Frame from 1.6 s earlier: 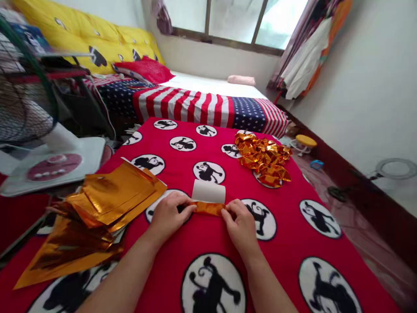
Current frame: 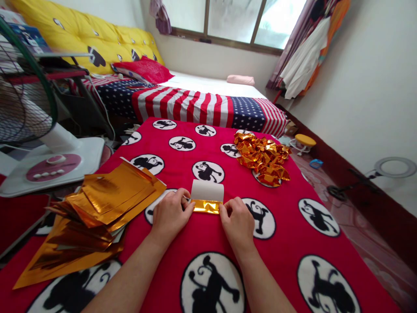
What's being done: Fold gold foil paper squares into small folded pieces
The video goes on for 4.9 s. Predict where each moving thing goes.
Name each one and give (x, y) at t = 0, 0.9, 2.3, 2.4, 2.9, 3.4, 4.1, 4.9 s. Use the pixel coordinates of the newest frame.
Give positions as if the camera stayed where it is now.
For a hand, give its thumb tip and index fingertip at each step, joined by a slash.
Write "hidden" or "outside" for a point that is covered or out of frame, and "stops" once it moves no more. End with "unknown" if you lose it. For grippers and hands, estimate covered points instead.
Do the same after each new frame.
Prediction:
left hand: (191, 202)/(188, 200) (196, 202)/(196, 202) (209, 207)/(195, 204) (210, 209)/(195, 204) (210, 210)/(195, 204) (208, 210)/(195, 204) (210, 211)/(215, 206) (211, 212)/(215, 209)
right hand: (224, 204)/(226, 213) (223, 205)/(225, 212) (223, 205)/(225, 214) (224, 200)/(227, 209) (225, 199)/(225, 206) (225, 200)/(226, 207) (225, 200)/(225, 206) (227, 199)/(226, 201)

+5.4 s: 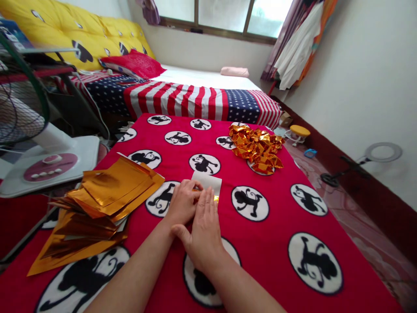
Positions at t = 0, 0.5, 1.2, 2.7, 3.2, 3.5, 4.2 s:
gold foil paper square with white back: (206, 187) (205, 188) (203, 188) (207, 176) (213, 170) stops
left hand: (205, 197)/(206, 200) (197, 193)/(202, 188) (192, 193)/(189, 179) (196, 184)/(193, 173) (216, 182)/(212, 183) (215, 184)/(212, 184) (200, 177)/(207, 188)
right hand: (172, 224)/(203, 191) (176, 227)/(202, 195) (191, 211)/(200, 193) (212, 186)/(212, 186) (220, 182)/(223, 182) (215, 184)/(216, 188) (222, 182)/(218, 188)

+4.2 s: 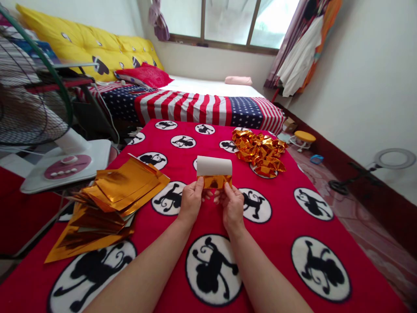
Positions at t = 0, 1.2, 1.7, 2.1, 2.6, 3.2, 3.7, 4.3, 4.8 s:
gold foil paper square with white back: (214, 173) (213, 174) (216, 175) (216, 175) (215, 176) (210, 186) (210, 187) (211, 185) (209, 189)
left hand: (203, 177)/(210, 189) (204, 180)/(205, 180) (205, 180)/(207, 182) (205, 180)/(206, 182) (202, 179)/(204, 185) (200, 189)/(196, 197) (201, 191)/(202, 192) (201, 192)/(202, 193) (199, 200)/(204, 192)
right hand: (224, 182)/(220, 188) (224, 184)/(224, 187) (225, 184)/(224, 189) (224, 184)/(222, 188) (223, 184)/(220, 189) (219, 190)/(221, 198) (223, 192)/(222, 193) (186, 213)/(201, 185) (215, 204)/(226, 186)

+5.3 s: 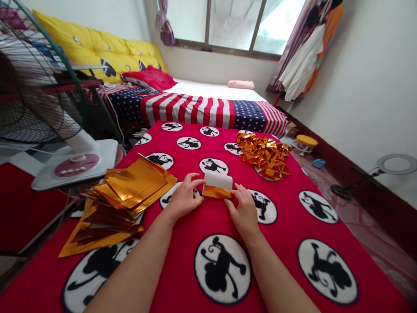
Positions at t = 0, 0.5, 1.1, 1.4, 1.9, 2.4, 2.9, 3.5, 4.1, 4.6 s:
gold foil paper square with white back: (218, 185) (225, 193) (218, 197) (221, 195) (219, 192) (220, 194) stops
left hand: (202, 197)/(207, 183) (217, 184)/(215, 189) (214, 185)/(214, 181) (218, 196)/(220, 185) (218, 191)/(219, 191) (219, 192)/(216, 188) (218, 191)/(216, 187) (219, 192)/(216, 187) (216, 190)/(213, 183) (213, 188)/(211, 184)
right hand: (227, 198)/(227, 193) (244, 181)/(242, 178) (226, 194)/(227, 186) (226, 195)/(227, 187) (227, 193)/(227, 192) (229, 193)/(234, 189) (231, 192)/(233, 187) stops

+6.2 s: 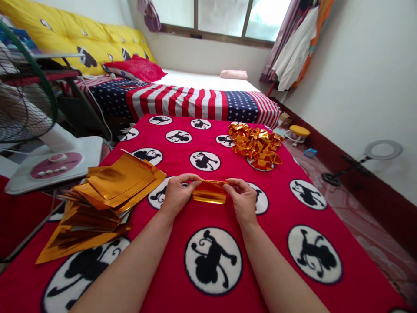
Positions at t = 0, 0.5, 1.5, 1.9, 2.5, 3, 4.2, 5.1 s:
gold foil paper square with white back: (210, 190) (210, 191) (211, 194) (212, 196) (211, 197) (209, 201) (208, 199) (208, 197)
left hand: (200, 181)/(201, 180) (201, 181)/(201, 180) (202, 182)/(201, 184) (203, 185)/(208, 186) (211, 189)/(212, 185) (210, 190)/(212, 192) (209, 186)/(208, 187) (206, 184)/(208, 185)
right hand: (224, 184)/(227, 181) (226, 183)/(227, 184) (224, 184)/(226, 187) (224, 184)/(227, 188) (223, 185)/(225, 188) (215, 191)/(217, 187) (219, 189)/(217, 194) (223, 188)/(223, 191)

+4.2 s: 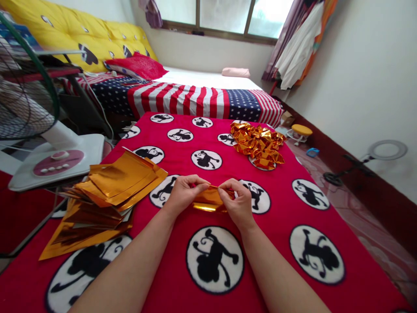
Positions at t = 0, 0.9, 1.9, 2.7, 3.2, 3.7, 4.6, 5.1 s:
left hand: (211, 185)/(210, 186) (208, 183)/(210, 184) (202, 185)/(200, 182) (201, 184)/(200, 189) (205, 188)/(206, 186) (224, 178)/(223, 165) (197, 170)/(198, 159) (209, 183)/(208, 165)
right hand: (221, 188)/(219, 192) (225, 187)/(225, 190) (220, 186)/(222, 187) (175, 208)/(197, 180) (203, 209)/(215, 185) (203, 210)/(213, 184) (203, 209)/(214, 184) (183, 212)/(204, 178)

